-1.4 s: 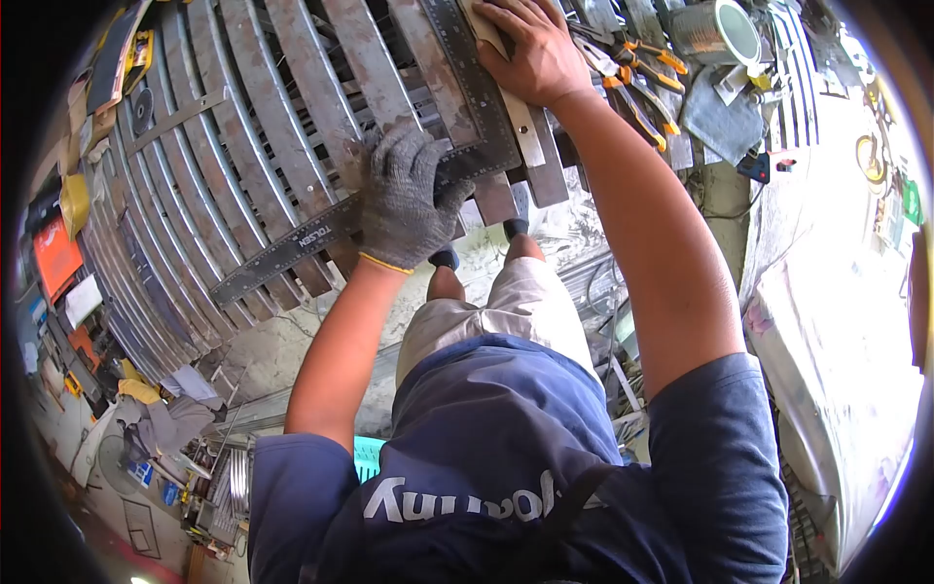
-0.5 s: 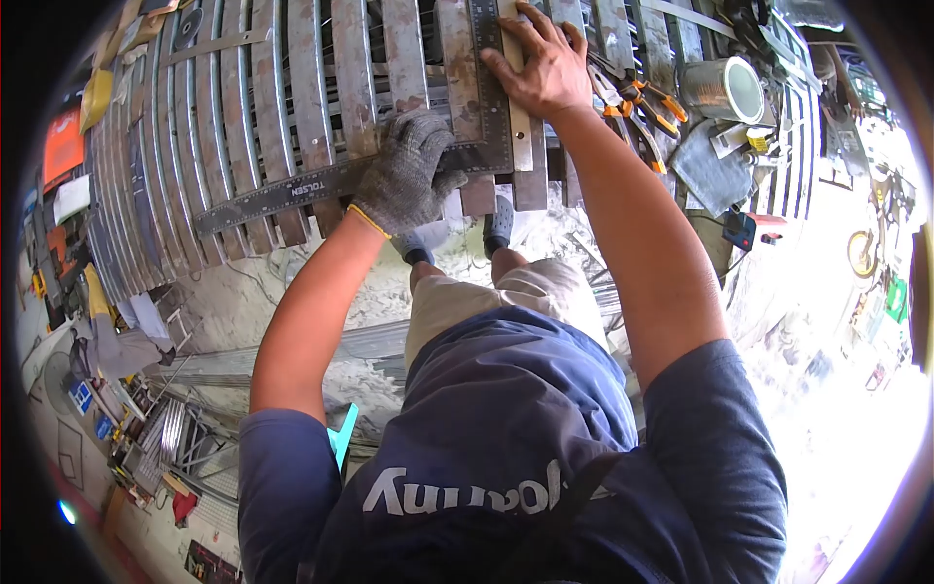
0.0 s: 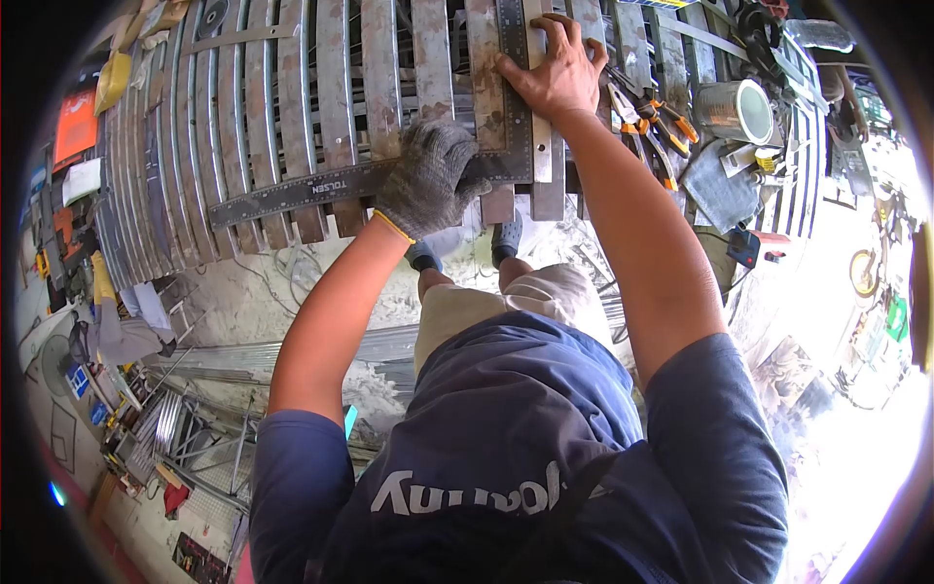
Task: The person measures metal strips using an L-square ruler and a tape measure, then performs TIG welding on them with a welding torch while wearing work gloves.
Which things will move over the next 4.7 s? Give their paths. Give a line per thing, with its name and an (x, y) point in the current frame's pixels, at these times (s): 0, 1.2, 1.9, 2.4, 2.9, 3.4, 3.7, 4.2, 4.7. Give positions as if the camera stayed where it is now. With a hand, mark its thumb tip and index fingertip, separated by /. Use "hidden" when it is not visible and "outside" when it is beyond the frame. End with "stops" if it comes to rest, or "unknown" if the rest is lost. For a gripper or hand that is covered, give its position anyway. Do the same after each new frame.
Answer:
black L-square ruler: (464, 168) (471, 166) (471, 159) (472, 160) (445, 161) (445, 162) (446, 170) stops
flat metal strip with holes: (539, 88) (541, 120) stops
left hand: (485, 188)/(477, 146) (459, 178)/(462, 146) (462, 176)/(462, 141) (465, 181)/(468, 138) (413, 186)/(407, 141) (409, 182)/(412, 145) (408, 187)/(414, 150) (408, 188)/(414, 149) (423, 183)/(423, 147)

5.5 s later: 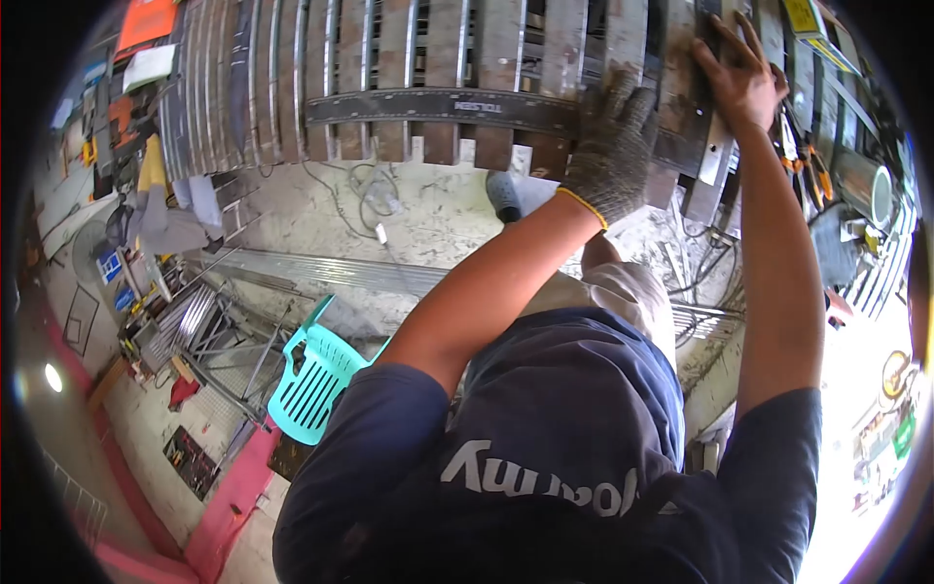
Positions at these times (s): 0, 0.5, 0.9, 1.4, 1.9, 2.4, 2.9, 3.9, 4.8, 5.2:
black L-square ruler: (576, 120) (577, 119) (573, 119) (580, 116) (583, 115) (585, 120) (571, 124) (568, 116) (611, 127) (529, 114)
left hand: (644, 157)/(648, 106) (647, 161)/(648, 110) (648, 159)/(647, 107) (653, 156)/(649, 112) (655, 155)/(648, 108) (657, 156)/(648, 107) (657, 156)/(654, 118) (650, 154)/(650, 117) (356, 125)/(329, 87) (329, 129)/(326, 99)
right hand: (695, 45)/(716, 16) (698, 42)/(714, 14) (697, 43)/(714, 13) (705, 43)/(716, 17) (713, 42)/(720, 16) (714, 41)/(718, 16) (696, 43)/(711, 16) (699, 41)/(712, 13) (708, 38)/(721, 15) (715, 38)/(721, 13)

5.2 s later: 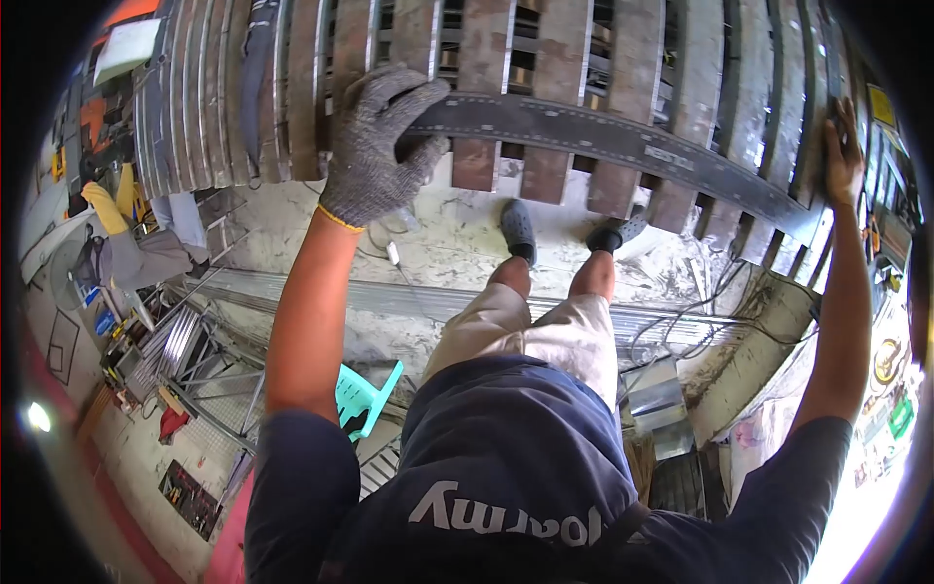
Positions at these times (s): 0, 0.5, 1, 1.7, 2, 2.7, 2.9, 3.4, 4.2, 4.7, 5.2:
black L-square ruler: (715, 175) (720, 176) (722, 174) (720, 176) (720, 175) (761, 199) (726, 183) (727, 179) (790, 214) stops
left hand: (435, 137)/(444, 87) (432, 133)/(434, 83) (435, 127)/(436, 75) (441, 131)/(440, 78) (439, 128)/(446, 81) (744, 258)/(768, 190) (791, 257)/(809, 198) (796, 240)/(810, 204) (788, 228)/(809, 200) (783, 225)/(808, 197) (789, 225)/(817, 209)

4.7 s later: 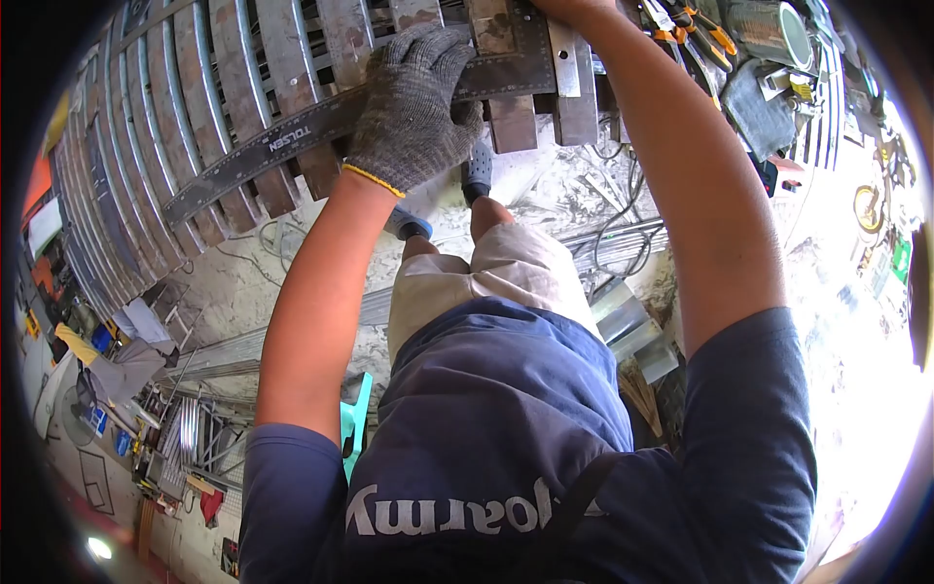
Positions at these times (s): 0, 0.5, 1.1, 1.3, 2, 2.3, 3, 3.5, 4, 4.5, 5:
black L-square ruler: (482, 79) (484, 79) (494, 75) (440, 87) (446, 84) (442, 81) (479, 85) stops
flat metal strip with holes: (562, 44) (557, 44) (559, 47) (559, 48) (562, 48) (564, 29) outside stops
left hand: (469, 97)/(473, 45) (471, 92)/(485, 47) (471, 90)/(485, 43) (526, 159)/(545, 107) (390, 146)/(383, 109) (382, 102)/(389, 79) (523, 19)/(571, 28) (518, 18)/(560, 26) stops

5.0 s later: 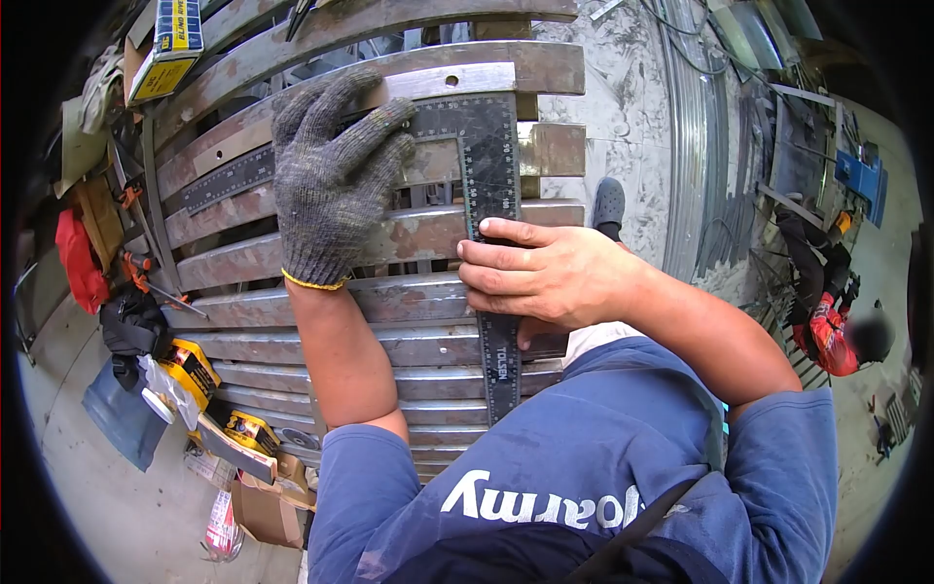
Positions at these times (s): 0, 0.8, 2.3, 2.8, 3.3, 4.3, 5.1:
black L-square ruler: (492, 187) (493, 237) (487, 238) (486, 265) (493, 308) (491, 299) (491, 299)
flat metal strip with holes: (336, 102) (336, 104) (341, 101) (401, 66) (352, 52) (390, 37) (387, 41)
left hand: (396, 145)/(401, 100) (397, 139)/(382, 78) (540, 362)/(482, 380) (623, 327)/(580, 353) (550, 335)/(506, 351) (517, 332)/(479, 342) (516, 337)/(475, 347)
right hand: (532, 336)/(471, 295) (474, 203)/(463, 124) (403, 144)/(337, 79) (301, 165)/(262, 110) (298, 150)/(264, 102) (298, 139)/(262, 97) (298, 141)/(262, 99)

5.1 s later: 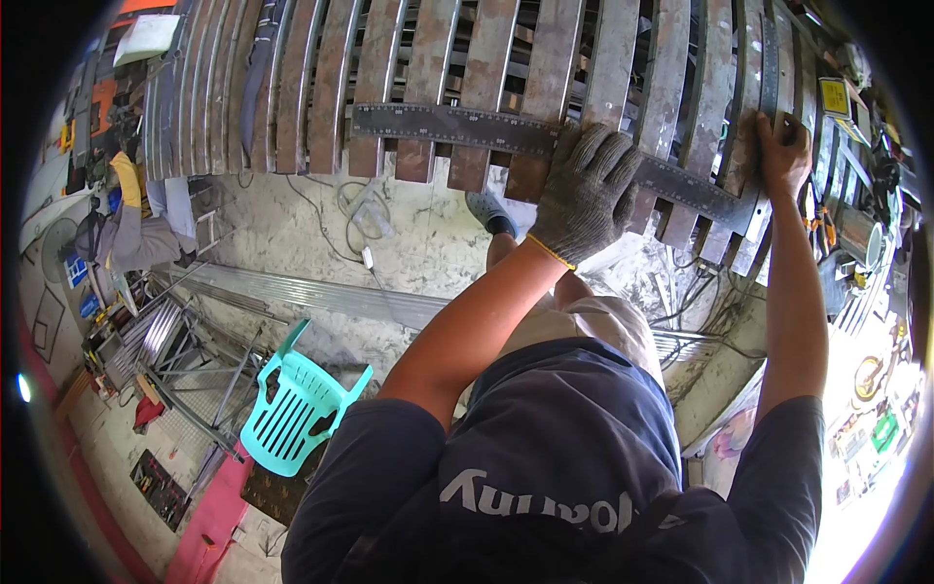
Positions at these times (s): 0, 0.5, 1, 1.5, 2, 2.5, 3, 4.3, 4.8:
black L-square ruler: (654, 175) (652, 170) (692, 168) (799, 188) stops
flat metal strip with holes: (769, 187) (769, 187) (776, 128) (776, 100) stops
TIG welding torch: (267, 32) (267, 32) (273, 11) (204, 236) (806, 43) (801, 108) (794, 101) (815, 99) (822, 114)
left hand: (634, 187)/(637, 152) (536, 70)/(511, 47) (281, 27)/(262, 40) (231, 237)/(246, 253) (813, 88)/(790, 98) (776, 144)/(780, 123) (793, 152)/(779, 132) (797, 129)/(799, 100) (797, 129)/(808, 101)
right hand: (759, 112)/(785, 115) (758, 115)/(782, 116) (761, 119)/(787, 120) (761, 121)/(786, 123) (761, 120)/(787, 123) (763, 126)/(787, 119) (772, 121)/(788, 119) (773, 132)/(792, 123) (770, 135)/(790, 133)

